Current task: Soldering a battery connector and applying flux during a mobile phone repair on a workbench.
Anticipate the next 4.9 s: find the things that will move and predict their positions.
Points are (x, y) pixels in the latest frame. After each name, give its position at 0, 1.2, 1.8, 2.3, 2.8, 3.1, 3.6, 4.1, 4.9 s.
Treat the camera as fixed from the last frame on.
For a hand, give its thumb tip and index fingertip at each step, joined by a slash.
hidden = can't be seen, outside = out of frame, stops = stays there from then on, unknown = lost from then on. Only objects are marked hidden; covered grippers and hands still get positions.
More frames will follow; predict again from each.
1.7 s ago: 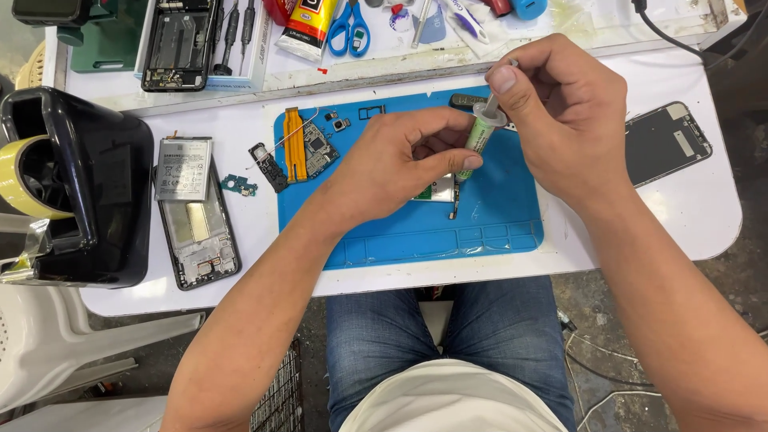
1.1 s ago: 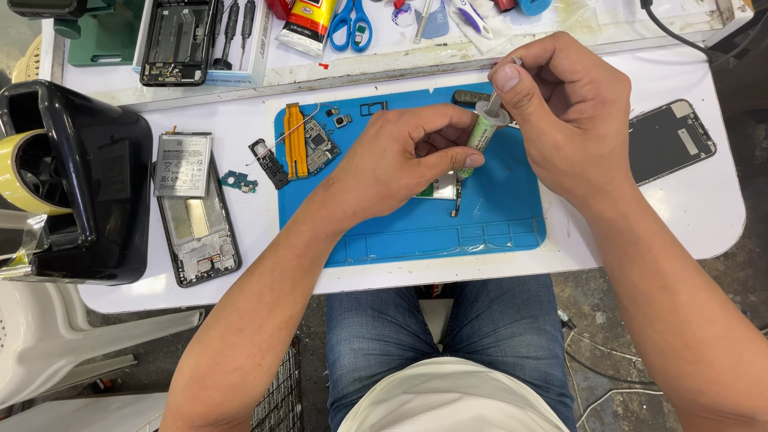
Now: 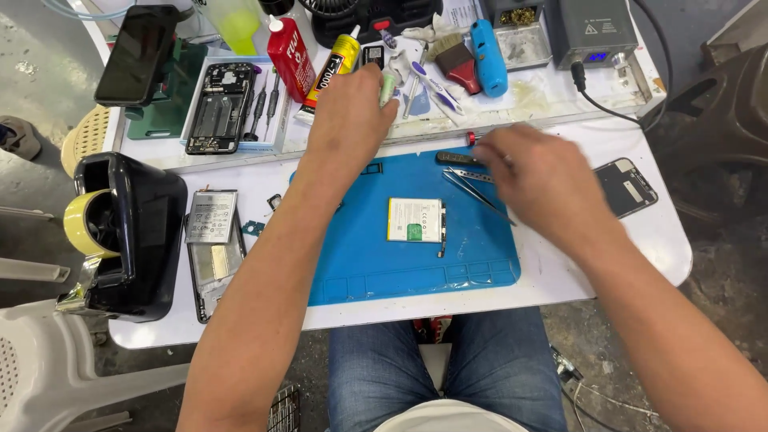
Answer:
green-labelled flux syringe: (388, 86) (382, 120) stops
white phone battery with green sticker: (415, 221) (423, 228) (425, 214) (418, 209) (414, 209) (412, 210) (415, 207) (437, 212) (416, 217)
grey-handled soldering iron: hidden (610, 286) (564, 310) (554, 301) (552, 299) (550, 298) (561, 302) (569, 304) (557, 300)
left hand: (392, 103)/(375, 95) (421, 251)/(445, 221) (421, 252)/(443, 206) stops
right hand: (476, 153)/(480, 155) (568, 269)/(574, 240) (498, 274)/(525, 278) (497, 259)/(510, 266) (495, 267)/(509, 263) (494, 268)/(508, 260) (500, 261)/(515, 264) (509, 264)/(523, 260) (501, 257)/(515, 270)

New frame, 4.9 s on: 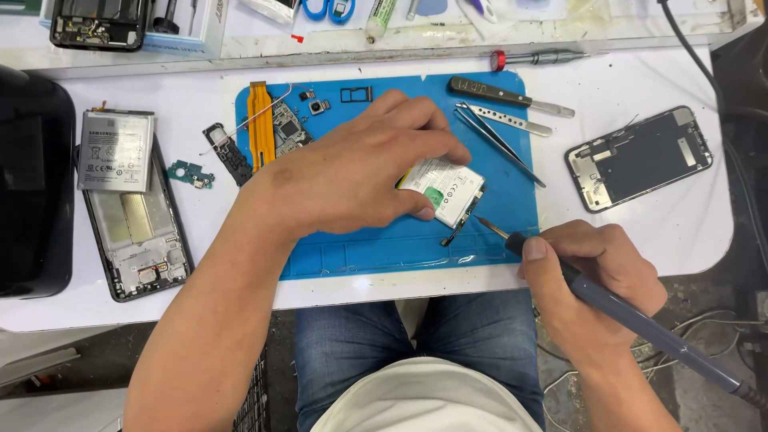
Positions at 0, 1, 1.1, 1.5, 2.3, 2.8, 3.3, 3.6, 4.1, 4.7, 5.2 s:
grey-handled soldering iron: (606, 301) (596, 297) (596, 297) (599, 298) (600, 297) (614, 300) (625, 302) (614, 298) (603, 297) stops
left hand: (429, 216)/(464, 161) (426, 215)/(463, 162) (427, 215)/(464, 162) (427, 216)/(465, 161) (428, 216)/(465, 160) (438, 233)/(448, 173) (450, 232)/(430, 172) (460, 233)/(434, 167) (449, 234)/(422, 180) stops
right hand: (536, 238)/(549, 254) (520, 241)/(540, 244) (522, 241)/(543, 246) (526, 242)/(546, 245) (526, 239)/(549, 249) (541, 232)/(555, 246) (546, 235)/(568, 249) (536, 231)/(560, 232) (529, 239)/(541, 240) (531, 227)/(546, 240) (533, 225)/(547, 241)

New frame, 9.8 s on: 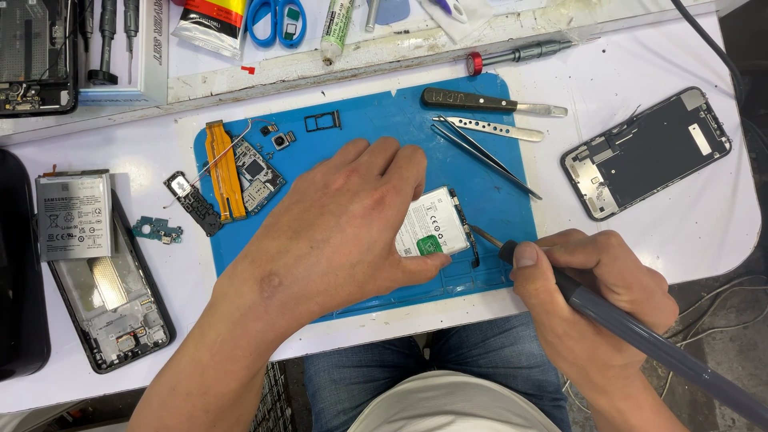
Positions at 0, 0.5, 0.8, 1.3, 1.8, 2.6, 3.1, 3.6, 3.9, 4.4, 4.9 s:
white phone battery with green sticker: (428, 224) (433, 228) (437, 250) (424, 253) stops
grey-handled soldering iron: (616, 319) (618, 324) (622, 324) (583, 328) stops
left hand: (441, 260)/(404, 202) (449, 262)/(401, 195) (457, 277)/(413, 201) (453, 300)/(443, 254) (449, 291)/(442, 252) stops
right hand: (527, 249)/(541, 263) (529, 253)/(548, 261) (532, 252)/(560, 247) (503, 264)/(521, 265) (496, 263)/(511, 257) (496, 261)/(509, 258) (496, 260)/(507, 259) stops

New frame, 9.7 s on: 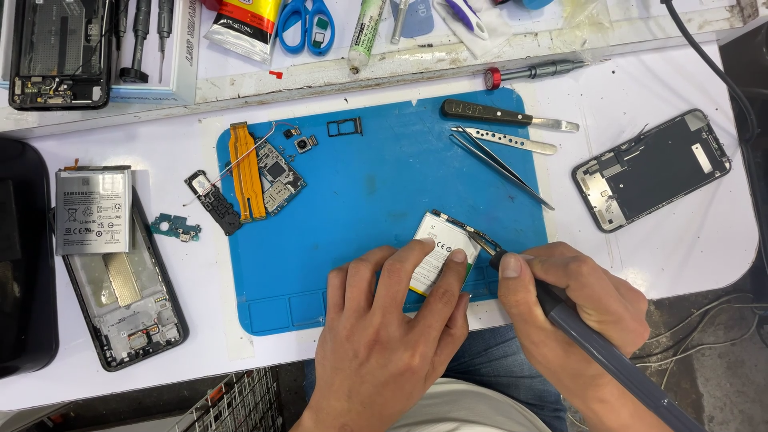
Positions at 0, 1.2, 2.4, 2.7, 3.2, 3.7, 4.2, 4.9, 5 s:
grey-handled soldering iron: (592, 340) (593, 340) (640, 316) stops
left hand: (465, 295)/(462, 261) (465, 294)/(463, 261) (446, 306)/(447, 275) stops
right hand: (508, 263)/(521, 276) (508, 265)/(521, 275) (551, 245)/(556, 270) (538, 247)/(537, 272) (536, 250)/(536, 271) (535, 251)/(538, 272) (534, 248)/(538, 272) (533, 250)/(534, 272) (538, 246)/(540, 275)

